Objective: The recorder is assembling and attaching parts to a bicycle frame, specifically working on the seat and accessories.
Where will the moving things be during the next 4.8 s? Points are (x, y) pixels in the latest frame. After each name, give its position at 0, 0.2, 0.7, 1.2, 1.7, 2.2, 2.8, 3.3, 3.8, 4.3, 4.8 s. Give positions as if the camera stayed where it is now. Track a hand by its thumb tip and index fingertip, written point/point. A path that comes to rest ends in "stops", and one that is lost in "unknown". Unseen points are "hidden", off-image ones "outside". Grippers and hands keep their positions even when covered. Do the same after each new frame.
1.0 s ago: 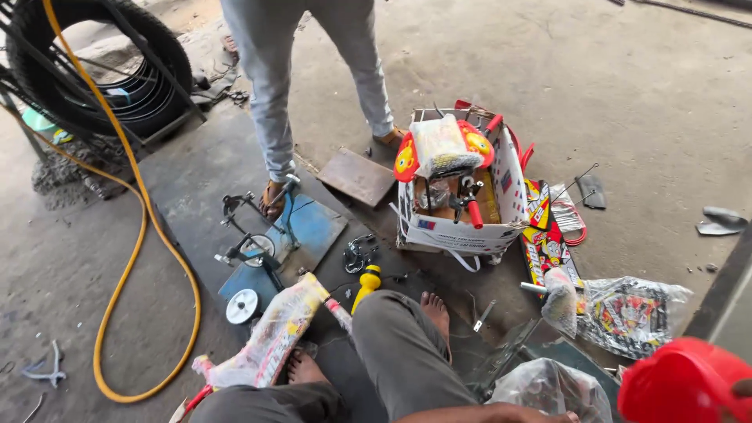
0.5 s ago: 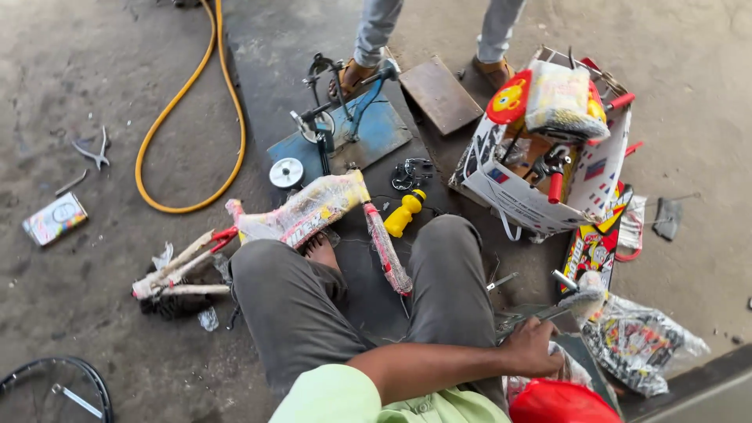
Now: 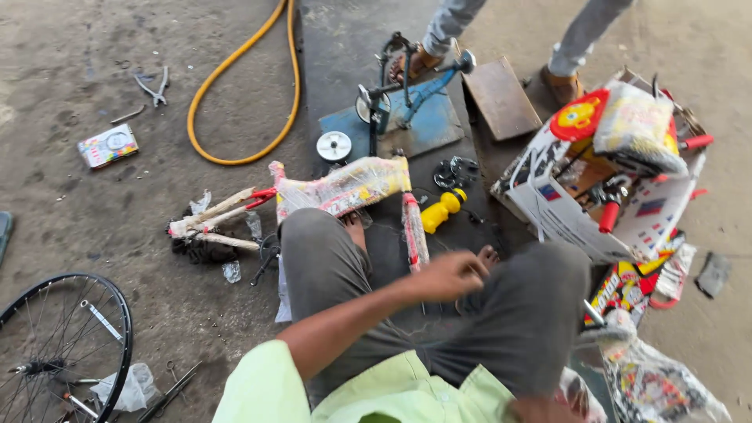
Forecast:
left hand: (477, 283)/(481, 276) (397, 224)/(395, 217) (435, 268)/(440, 248) (455, 286)/(469, 261) (424, 290)/(434, 264) (426, 286)/(434, 259) (427, 283)/(434, 255) (432, 279)/(437, 251) stops

